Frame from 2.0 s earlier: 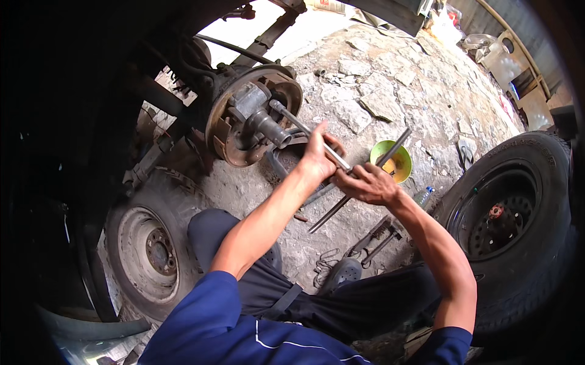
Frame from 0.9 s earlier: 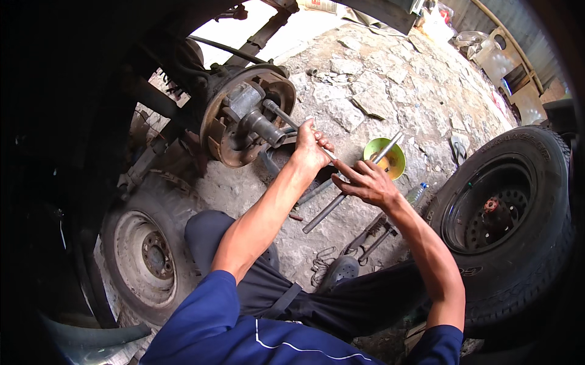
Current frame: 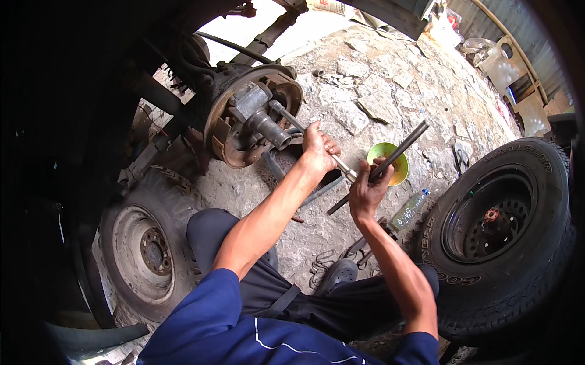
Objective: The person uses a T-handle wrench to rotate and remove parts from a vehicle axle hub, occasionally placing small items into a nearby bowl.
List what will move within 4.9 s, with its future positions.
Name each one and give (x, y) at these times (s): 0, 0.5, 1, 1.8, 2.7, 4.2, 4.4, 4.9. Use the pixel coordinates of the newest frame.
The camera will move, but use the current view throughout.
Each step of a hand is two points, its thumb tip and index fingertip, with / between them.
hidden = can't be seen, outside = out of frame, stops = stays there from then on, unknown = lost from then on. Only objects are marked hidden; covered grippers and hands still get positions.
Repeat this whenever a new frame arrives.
left hand: (315, 121)/(319, 135) (359, 168)/(362, 178) (361, 165)/(374, 179) (356, 163)/(365, 177) (352, 201)/(350, 181) (359, 162)/(355, 177) (356, 159)/(355, 174) (360, 155)/(363, 168)
right hand: (365, 160)/(374, 162) (345, 202)/(334, 206) (396, 154)/(403, 147) (374, 145)/(372, 144) (387, 135)/(388, 141) (303, 242)/(297, 231) (341, 231)/(336, 223) (409, 108)/(399, 115)

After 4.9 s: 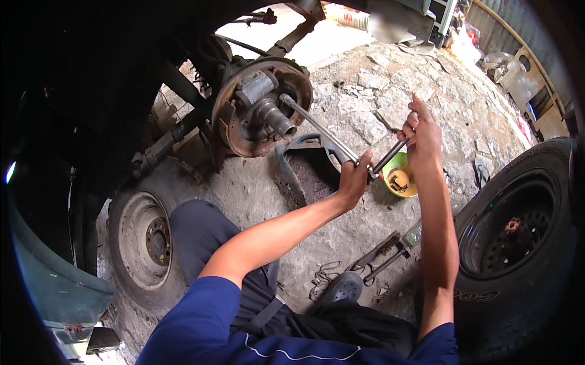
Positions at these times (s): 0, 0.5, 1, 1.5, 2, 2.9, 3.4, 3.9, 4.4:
metal T-handle socket wrench: (347, 153) (355, 159) (350, 160) (345, 157) (361, 150) (342, 145) (331, 141) (346, 142) (352, 146)
left hand: (371, 152)/(374, 168) (375, 187)/(372, 165) (375, 190)/(380, 174) (378, 155)/(388, 171) (383, 136)/(389, 157) (353, 130)/(353, 143) (357, 137)/(350, 149) (358, 127)/(355, 142) (354, 125)/(350, 143)
right hand: (417, 98)/(409, 107) (423, 102)/(419, 117) (355, 181)/(348, 198) (324, 205)/(328, 221) (351, 201)/(349, 196) (418, 121)/(410, 132) (314, 227)/(331, 227) (353, 206)/(351, 194) (386, 182)/(378, 186)

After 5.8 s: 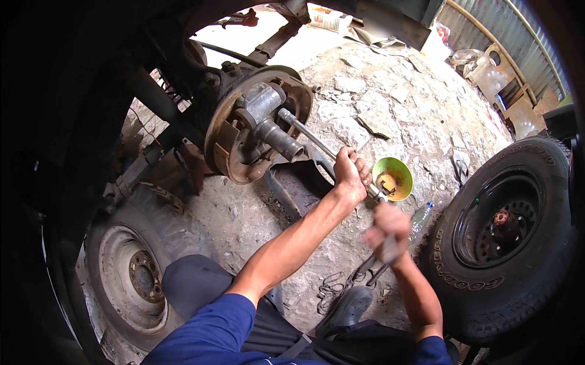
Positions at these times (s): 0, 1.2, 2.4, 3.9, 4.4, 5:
metal T-handle socket wrench: (336, 159) (341, 159) (328, 152) (351, 174) (344, 180) (351, 177)
left hand: (351, 149)/(350, 162) (346, 138)/(346, 159) (347, 145)/(345, 156) (376, 171)/(382, 187) (365, 173)/(365, 187) (372, 182)/(386, 203)
right hand: (370, 225)/(378, 233) (384, 175)/(380, 173) (335, 235)/(344, 236) (365, 204)/(367, 190) (362, 212)/(361, 199) (363, 237)/(364, 228)

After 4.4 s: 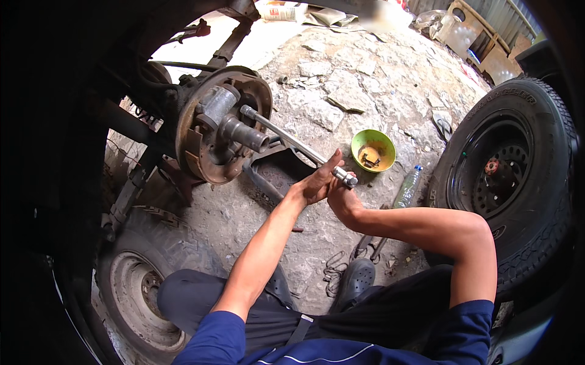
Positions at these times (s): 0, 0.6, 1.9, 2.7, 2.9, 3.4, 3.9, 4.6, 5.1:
metal T-handle socket wrench: (320, 161) (324, 156) (323, 146) (328, 133) (327, 136) (324, 142) (329, 146) (323, 155) (329, 147)
left hand: (335, 149)/(343, 163) (346, 156)/(365, 174) (344, 140)/(350, 155) (344, 118)/(347, 129) (337, 117)/(343, 130) (338, 128)/(344, 133) (374, 156)/(370, 150) (346, 190)/(335, 190) (340, 153)/(351, 153)
right hand: (346, 188)/(342, 176) (349, 212)/(349, 203) (373, 129)/(379, 124) (352, 151)/(342, 148) (355, 144)/(345, 142) (355, 162)/(353, 154) (333, 175)/(330, 173) (378, 98)/(373, 106) (313, 231)/(333, 223)

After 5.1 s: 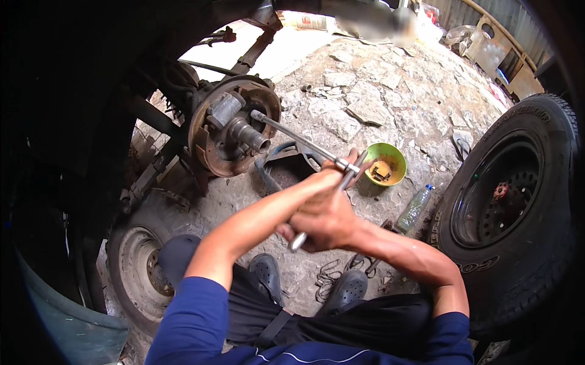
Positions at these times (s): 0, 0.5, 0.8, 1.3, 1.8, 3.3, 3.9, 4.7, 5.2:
metal T-handle socket wrench: (327, 155) (326, 157) (323, 157) (327, 160) (325, 156) (304, 209) (281, 221) (291, 223) (298, 222)
small dark bolt: hidden hidden hidden hidden hidden hidden hidden (270, 124) (379, 146)
left hand: (345, 164)/(356, 165) (352, 150)/(356, 169) (347, 147)/(348, 163) (347, 147)/(345, 163) (361, 169)/(360, 175) (309, 236)/(301, 245) (268, 239)/(256, 242) (284, 240)/(271, 244) (289, 241)/(276, 245)
right hand: (287, 225)/(309, 222) (309, 233)/(314, 234) (338, 187)/(335, 188) (379, 156)/(368, 166) (395, 99)/(387, 112) (297, 118)/(298, 124) (257, 115)/(266, 116) (270, 123)/(269, 117) (380, 149)/(382, 148)

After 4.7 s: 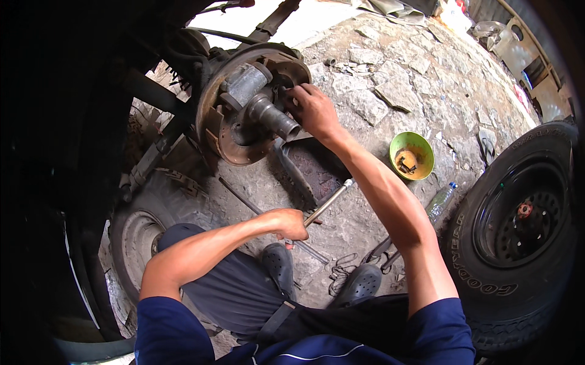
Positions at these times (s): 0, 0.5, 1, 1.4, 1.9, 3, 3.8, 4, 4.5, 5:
metal T-handle socket wrench: (313, 217) (320, 216) (333, 210) (338, 199) (337, 193) (339, 180) (347, 167) (352, 165) (356, 161) (351, 163)
small dark bolt: (294, 102) (408, 133) (404, 166) hidden hidden hidden hidden hidden hidden hidden
left hand: (303, 237)/(288, 240) (309, 237)/(294, 241) (326, 229)/(312, 235) (342, 217)/(327, 225) (355, 204)/(344, 216) (363, 180)/(346, 185) (374, 170)/(353, 164) (374, 167)/(362, 165) (378, 161)/(374, 168) (362, 214)/(345, 209)
right hand: (294, 102)/(293, 93) (409, 137)/(411, 136) (412, 167)/(414, 167) (403, 143)/(404, 145) (329, 147)/(328, 148) (309, 145)/(297, 149) (406, 132)/(371, 139) (400, 139)/(382, 152) (403, 126)/(392, 141) (404, 126)/(395, 144)

